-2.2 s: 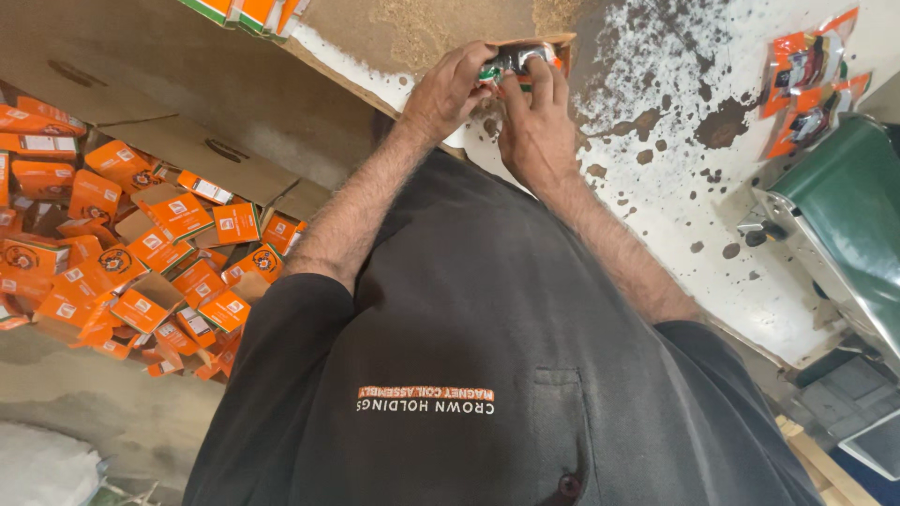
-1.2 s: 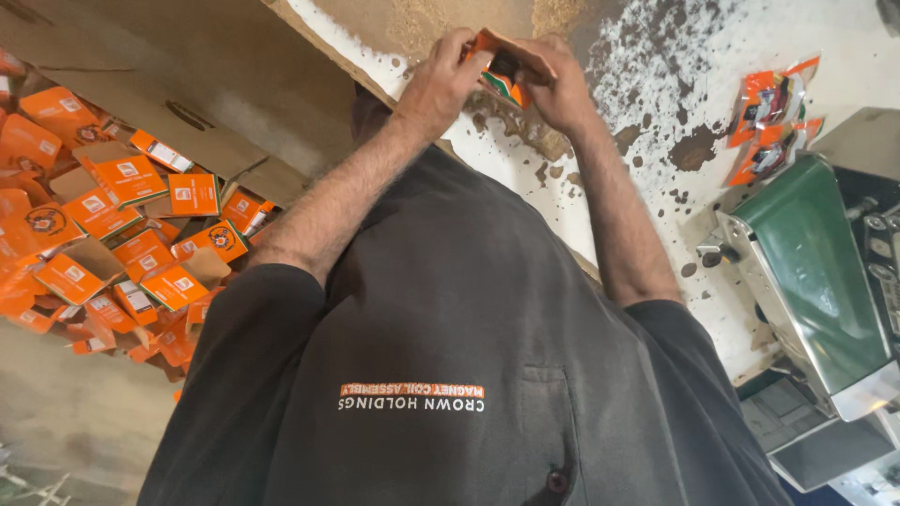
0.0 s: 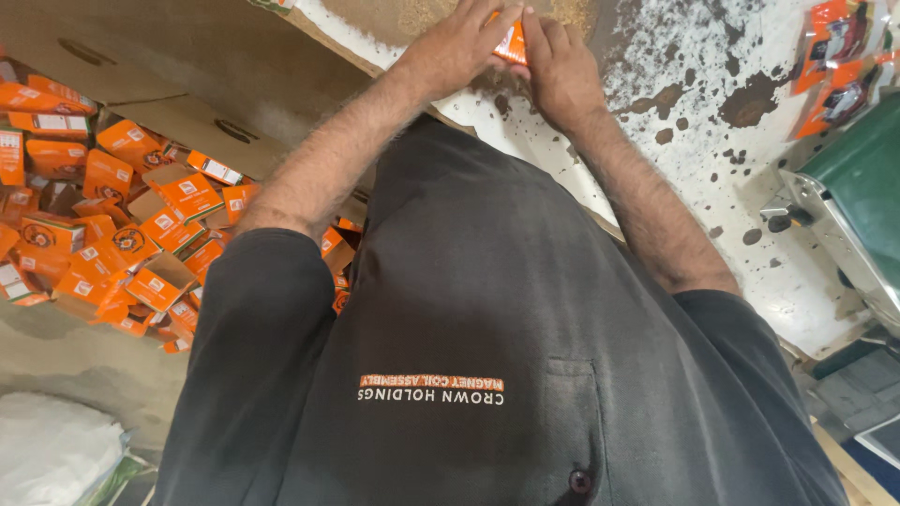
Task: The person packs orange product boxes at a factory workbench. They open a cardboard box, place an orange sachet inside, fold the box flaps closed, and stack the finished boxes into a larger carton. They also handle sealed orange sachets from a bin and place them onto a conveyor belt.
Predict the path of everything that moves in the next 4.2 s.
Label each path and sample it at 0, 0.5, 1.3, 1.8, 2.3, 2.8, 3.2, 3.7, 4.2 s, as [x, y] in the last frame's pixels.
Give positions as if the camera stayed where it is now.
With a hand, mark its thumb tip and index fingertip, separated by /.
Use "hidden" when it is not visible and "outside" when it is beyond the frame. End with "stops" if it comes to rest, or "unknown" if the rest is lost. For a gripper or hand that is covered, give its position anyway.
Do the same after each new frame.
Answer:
orange product box: [512, 42] [503, 43] outside outside stops
orange product box: hidden hidden hidden hidden hidden outside outside [482, 104] [444, 75]
orange sachet: [841, 38] [841, 38] [841, 38] [841, 38] [841, 38] [841, 38] [841, 38] [841, 38] [803, 5]
left hand: [503, 70]/[515, 4] [483, 62]/[489, 44] [398, 83]/[394, 30] [372, 134]/[372, 121] [362, 143]/[356, 124] [397, 144]/[398, 127] [505, 97]/[511, 72] [461, 68]/[460, 31] [425, 85]/[389, 35]
right hand: [513, 74]/[531, 9] [514, 84]/[534, 13] outside outside unknown

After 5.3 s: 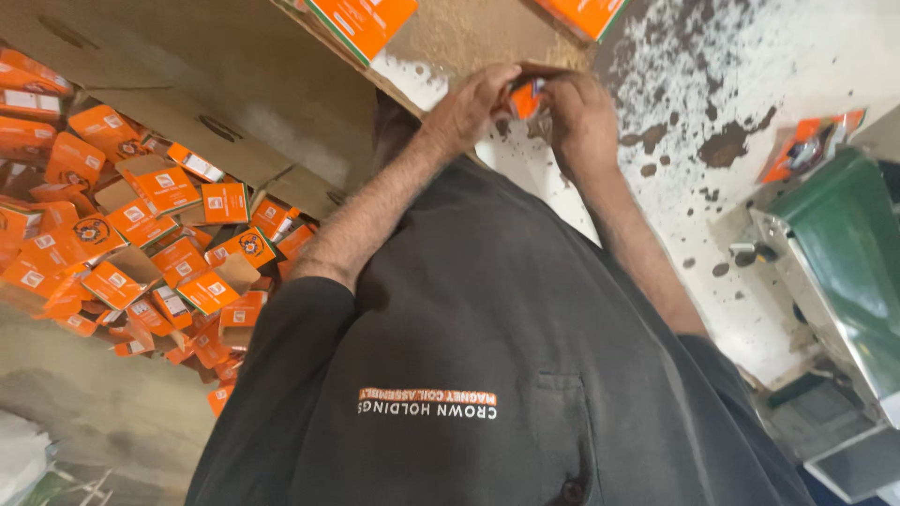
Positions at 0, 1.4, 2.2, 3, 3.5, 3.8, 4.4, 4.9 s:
orange product box: [363, 22] [363, 22] [363, 22] outside [349, 12] stops
orange product box: [532, 87] [523, 104] [515, 99] hidden hidden [403, 0] stops
orange product box: [584, 14] [584, 14] [584, 14] [584, 14] [517, 69] [476, 128] [510, 67] [550, 66]
orange sachet: [811, 146] [811, 146] [811, 146] [811, 146] [811, 146] [811, 146] [790, 130] [570, 76]
left hand: [510, 111]/[515, 68] [483, 107]/[494, 74] [482, 120]/[490, 98] [392, 54]/[389, 2] [485, 104]/[442, 38] [434, 118]/[415, 45] [472, 90]/[445, 36] [517, 92]/[526, 35]
right hand: [547, 98]/[547, 85] [527, 147]/[528, 101] [512, 137]/[538, 76] outside [495, 128]/[561, 52] [685, 88]/[758, 80] [774, 123]/[805, 115] [582, 94]/[597, 56]

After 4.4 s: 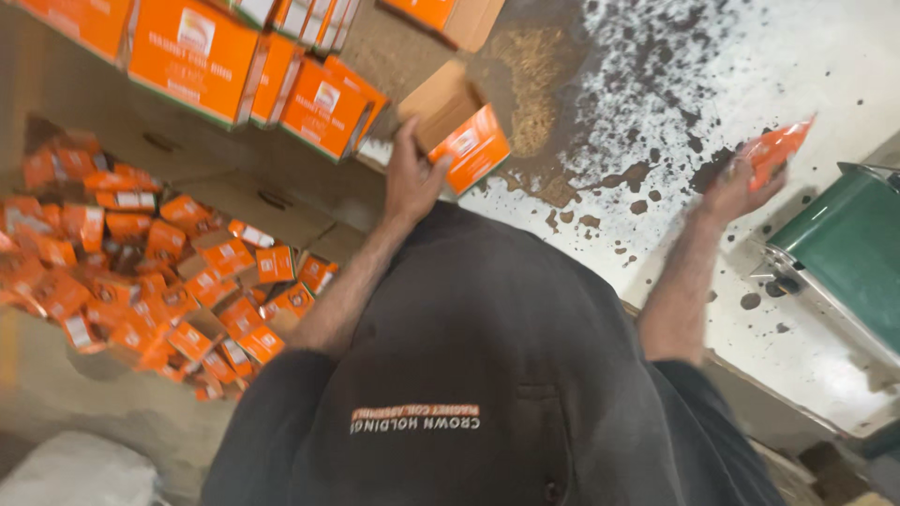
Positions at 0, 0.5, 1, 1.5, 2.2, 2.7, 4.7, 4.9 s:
orange product box: [463, 141] [485, 141] [496, 138] [505, 149] [495, 151] [483, 156] [351, 89] hidden
orange sachet: [773, 150] [504, 146] [480, 156] [507, 150] [496, 158] hidden hidden hidden
left hand: [447, 157]/[417, 119] [488, 153]/[480, 109] [495, 159]/[490, 125] [495, 166]/[496, 132] [478, 164]/[479, 132] [473, 163]/[470, 118] [387, 235]/[359, 216] [393, 240]/[369, 220]
right hand: [755, 145]/[793, 131] [533, 153]/[535, 121] [512, 155]/[504, 137] [494, 196]/[493, 147] [529, 154]/[522, 118] [506, 191]/[501, 147] [330, 69]/[346, 57] [347, 55]/[356, 44]

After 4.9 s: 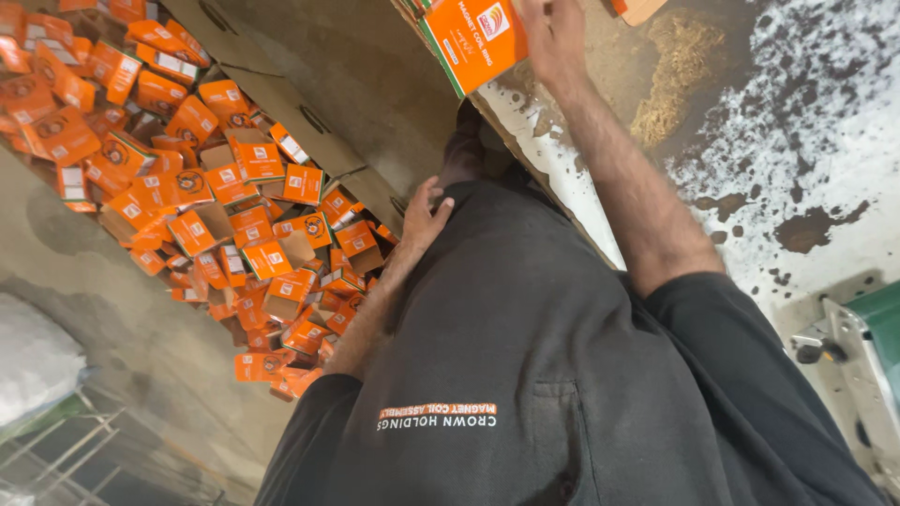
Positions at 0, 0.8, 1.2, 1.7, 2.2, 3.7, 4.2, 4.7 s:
left hand: [455, 195]/[437, 167] [454, 118]/[442, 82] [507, 198]/[518, 177] [702, 98]/[708, 44] [719, 86]/[687, 35] [701, 95]/[675, 46] [699, 96]/[674, 47] [693, 98]/[665, 49]
right hand: outside [525, 152]/[522, 143] [565, 296]/[579, 285] [675, 314]/[704, 296] outside unknown

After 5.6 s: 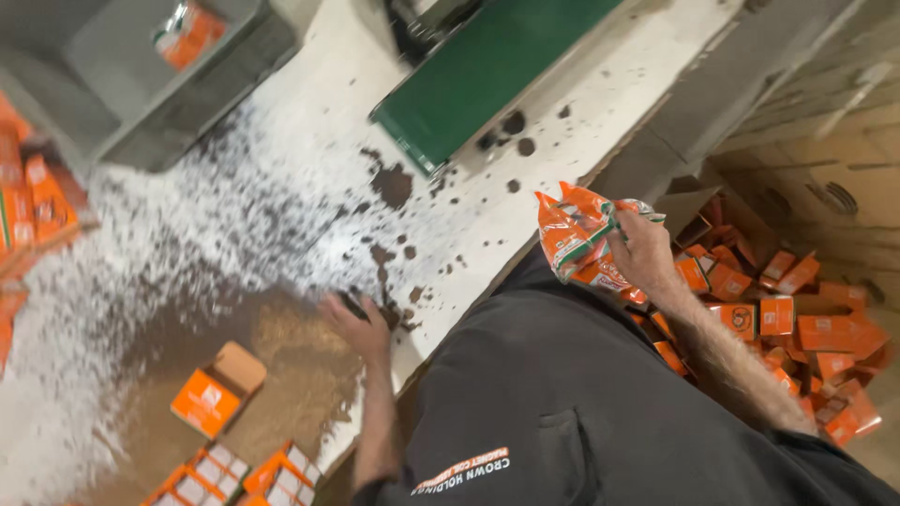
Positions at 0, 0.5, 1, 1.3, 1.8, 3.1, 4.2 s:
bunch of orange sachets: [591, 242] outside outside outside outside outside outside
left hand: [366, 296]/[330, 292] [492, 254]/[476, 244] [547, 287]/[527, 285] [539, 278]/[521, 273] [543, 223]/[528, 216] outside outside
right hand: [612, 232]/[613, 220] outside unknown

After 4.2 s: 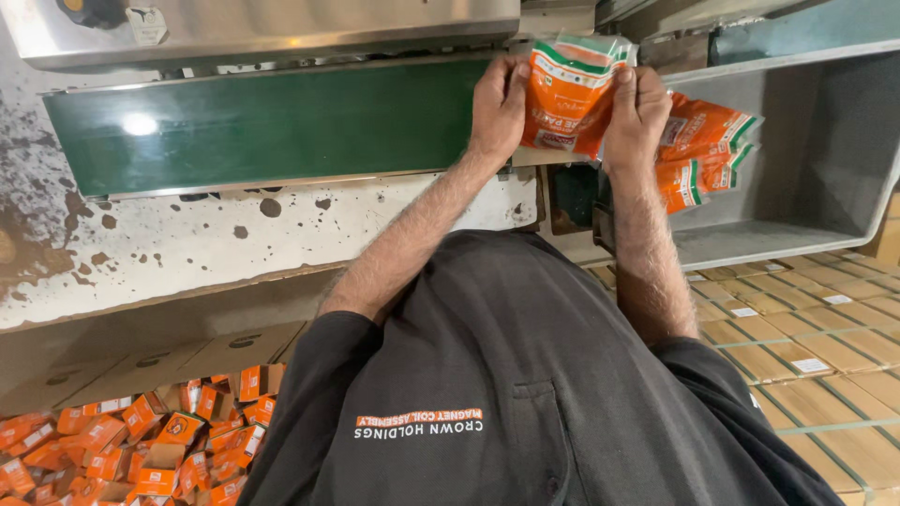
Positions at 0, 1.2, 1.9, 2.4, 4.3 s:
orange sachet: [572, 96] [454, 89] stops
orange sachet: hidden hidden [677, 131] [546, 109] [466, 89]
left hand: [526, 62]/[533, 67] [360, 142]/[352, 124] [475, 167]/[475, 143] [521, 81]/[521, 73] [384, 95]/[367, 77]
right hand: [627, 65]/[611, 84] [731, 106]/[740, 109] [695, 162]/[706, 166] [585, 77]/[584, 77] [657, 69]/[659, 97]

